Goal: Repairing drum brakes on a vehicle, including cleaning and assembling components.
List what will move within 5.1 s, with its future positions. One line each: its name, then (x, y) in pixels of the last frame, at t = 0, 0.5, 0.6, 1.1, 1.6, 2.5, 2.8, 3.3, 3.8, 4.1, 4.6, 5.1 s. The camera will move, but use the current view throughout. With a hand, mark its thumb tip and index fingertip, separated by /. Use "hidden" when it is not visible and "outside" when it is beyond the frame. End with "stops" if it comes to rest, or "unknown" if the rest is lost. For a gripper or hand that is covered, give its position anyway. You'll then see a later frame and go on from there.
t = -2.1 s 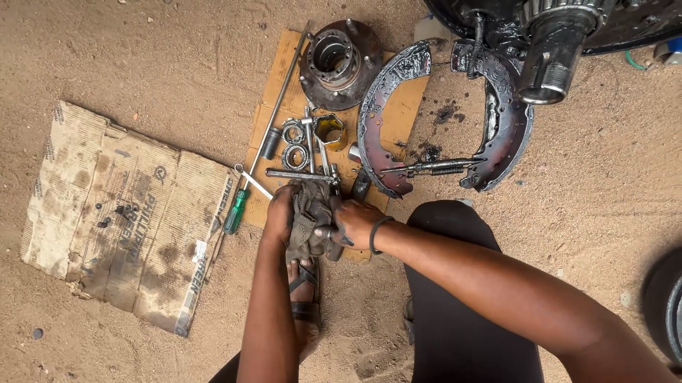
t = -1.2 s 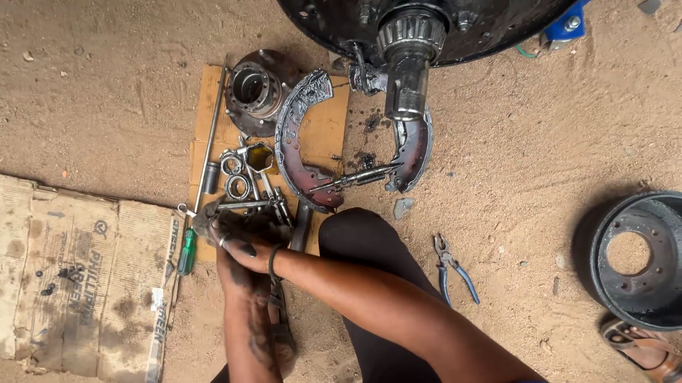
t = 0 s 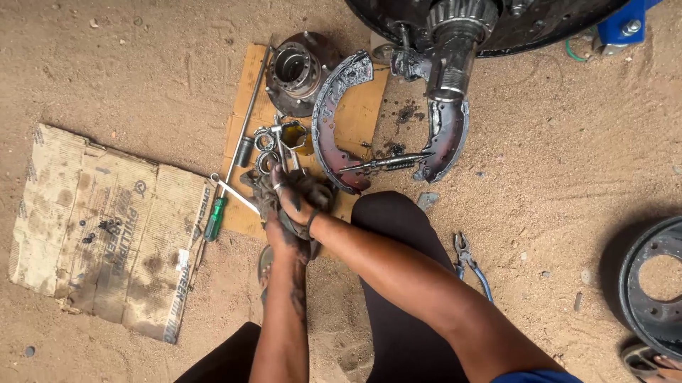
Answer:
dirty grey rag: (293, 197) (283, 197) (277, 201) (280, 200) (319, 222) stops
brake shoe assembly with spring: (389, 157) (389, 157) (389, 157) (389, 157) (408, 162) (445, 124) (477, 136) (520, 126) (581, 141) (578, 149) (554, 148) (568, 158)
blue-handled pliers: (468, 263) (468, 263) (468, 263) (468, 263) (468, 263) (483, 256) (487, 287) outside (515, 248) (493, 232) (500, 230) (475, 237)
left hand: (275, 200)/(297, 189) (254, 200)/(269, 191) (261, 192)/(279, 182) (248, 208)/(269, 205) (400, 190)/(408, 169) (440, 170)/(437, 160) (445, 172)/(454, 152) (485, 170)/(477, 152) (547, 153)/(541, 154) (553, 147)/(535, 162) (533, 148)/(526, 164) (552, 164)/(529, 179)
right hand: (276, 169)/(263, 173) (286, 198)/(259, 214) (271, 214)/(259, 218) (275, 210)/(272, 222) (478, 232)/(478, 220) (484, 276)/(487, 280) (494, 305)/(487, 293) (643, 372)/(646, 362) (529, 309)/(506, 289) (503, 271)/(489, 237) (501, 268)/(515, 237) (457, 264)/(464, 244)

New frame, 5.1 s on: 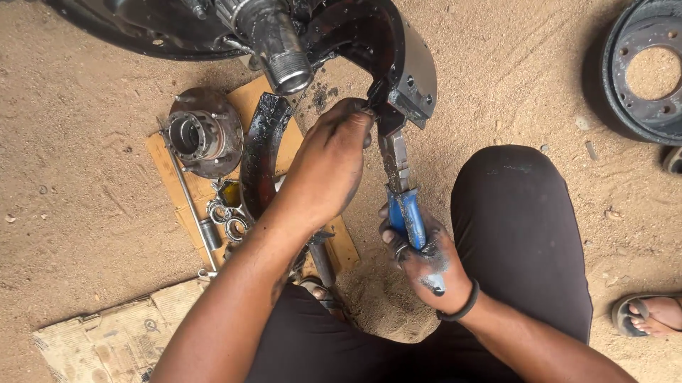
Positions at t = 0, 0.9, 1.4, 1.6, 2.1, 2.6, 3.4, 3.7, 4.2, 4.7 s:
brake shoe assembly with spring: (368, 96) (324, 100) (304, 85) (335, 122) (305, 133) (255, 44) (279, 41) (281, 41) (283, 52) (313, 63)
blue-handled pliers: (402, 194) (390, 213) (387, 183) (394, 198) (403, 204) stops
left hand: (360, 112)/(368, 130) (307, 160)/(324, 131) (307, 126)/(318, 98) (350, 169)/(348, 132) (266, 184)/(287, 159) (149, 114)/(73, 98) (199, 100)/(107, 77) (200, 101)/(104, 73) (225, 102)/(107, 60) (267, 88)/(226, 87)
right hand: (387, 238)/(383, 215) (385, 255)/(384, 246) outside (484, 172)/(463, 166) (344, 133)/(333, 79) (331, 21)/outside (507, 236)/(503, 185) (515, 239)/(522, 194) (492, 266)/(517, 208) outside

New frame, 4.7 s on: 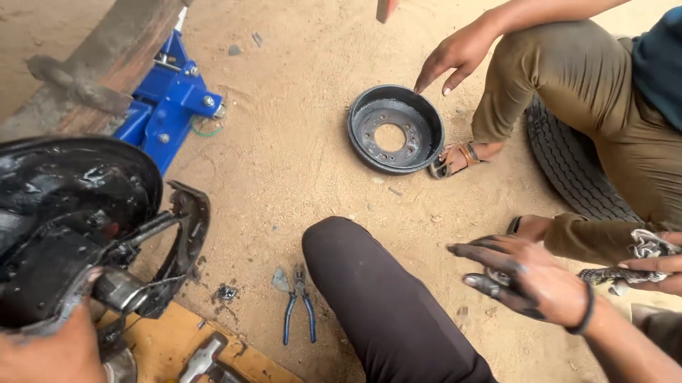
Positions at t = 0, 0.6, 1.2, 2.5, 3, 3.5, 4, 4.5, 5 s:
brake shoe assembly with spring: (123, 255) (85, 262) (94, 248) (102, 260) (99, 257) (84, 257) (75, 301) (84, 298) (99, 290)
long green-handled screwdriver: hidden hidden hidden (273, 117) (158, 71) (174, 86) (184, 194) (176, 200) (159, 185)
left hand: (81, 303)/(35, 335) (57, 292)/outside (61, 280)/outside (65, 303)/outside (68, 298)/outside (65, 308)/outside (77, 343)/outside (79, 347)/outside (75, 348)/(4, 377)
right hand: (464, 284)/(448, 247) (456, 92)/(426, 86) (410, 73)/(382, 78) (314, 91)/(297, 85) outside outside (145, 189)/(109, 179) (189, 221)/(188, 206) (174, 193)/(161, 185)

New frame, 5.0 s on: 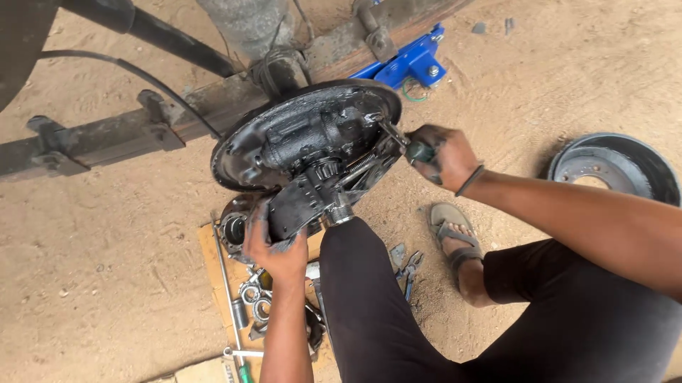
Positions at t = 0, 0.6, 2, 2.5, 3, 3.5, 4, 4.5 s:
brake shoe assembly with spring: (332, 189) (321, 177) (327, 189) (320, 185) (316, 187) stops
long green-handled screwdriver: (410, 147) (428, 158) hidden hidden (523, 62) (439, 78) (285, 137) (250, 171)
left hand: (297, 211)/(266, 197) (265, 201)/(243, 190) (289, 220)/(260, 191) (296, 218)/(260, 186) (290, 218)/(254, 190) (290, 221)/(253, 195) stops
right hand: (414, 160)/(412, 148) (407, 175)/(406, 145) unknown

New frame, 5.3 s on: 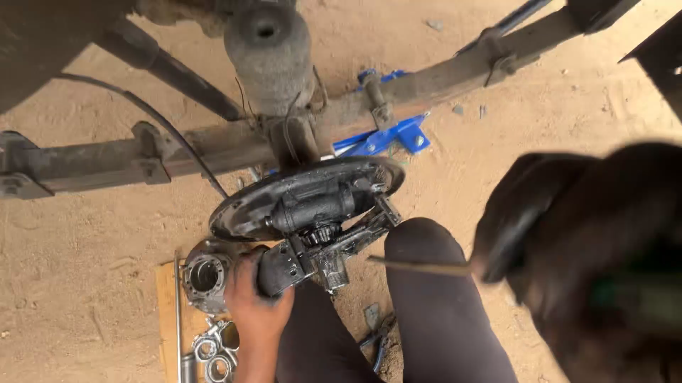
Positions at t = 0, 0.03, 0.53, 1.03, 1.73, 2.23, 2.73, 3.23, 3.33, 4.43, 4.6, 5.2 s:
brake shoe assembly with spring: (325, 250) (321, 243) (326, 210) (320, 216) (328, 214) (341, 212) (337, 210) (332, 215) (330, 217) (337, 214) (339, 208) (322, 213)
long green-handled screwdriver: (458, 269) (463, 242) (501, 180) (495, 146) (529, 158) (476, 190) (371, 316) (337, 296) (329, 300) (310, 272) (296, 262) (256, 354)
left hand: (287, 239)/(249, 214) (285, 239)/(249, 215) (287, 237)/(262, 208) (291, 243)/(262, 211) (297, 242)/(264, 212) (313, 230)/(282, 202) (314, 237)/(282, 203) (322, 240)/(284, 200) (324, 243)/(283, 200) (323, 243)/(283, 205) (315, 242)/(281, 204) (321, 255)/(277, 204)
right hand: (343, 211)/(332, 174) (356, 209)/(350, 168) outside/(663, 177) outside/(668, 122) outside outside/(678, 193) (379, 341)/(378, 277) (315, 280)/(305, 295) (298, 279)/(288, 297) (281, 253)/(282, 257) (269, 249)/(268, 253) outside/(238, 336)

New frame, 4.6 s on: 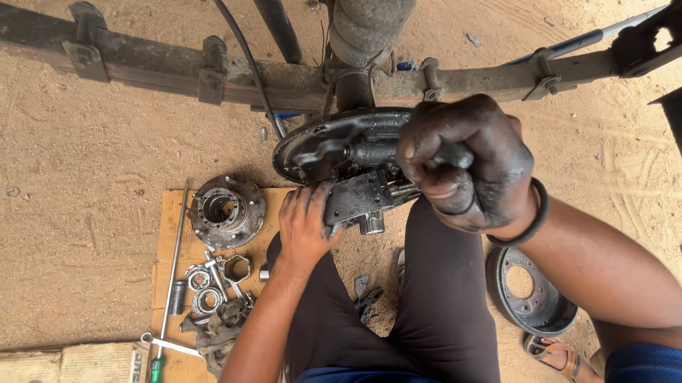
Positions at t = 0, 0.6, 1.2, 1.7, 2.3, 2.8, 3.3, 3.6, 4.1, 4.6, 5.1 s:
brake shoe assembly with spring: (375, 197) (361, 197) (359, 196) (307, 202) hidden hidden hidden hidden hidden hidden hidden
long green-handled screwdriver: (450, 156) (410, 218) (440, 196) hidden hidden hidden hidden hidden hidden hidden hidden
left hand: (342, 227)/(326, 181) (348, 238)/(324, 180) (345, 219)/(331, 190) (409, 254)/(406, 193) (390, 220)/(387, 176) (380, 229)/(377, 192) (381, 228)/(377, 193) (382, 229)/(378, 193) (386, 227)/(381, 192) (384, 227)/(378, 193) (445, 219)/(437, 165)
right hand: (425, 147)/(427, 148) (394, 247)/(385, 211) (417, 271)/(400, 228) (389, 276)/(375, 237) (353, 280)/(305, 225) (344, 218)/(305, 171) (364, 226)/(327, 182) (326, 177)/(346, 187) (344, 246)/(296, 195) (331, 196)/(314, 153) (321, 191)/(352, 184)

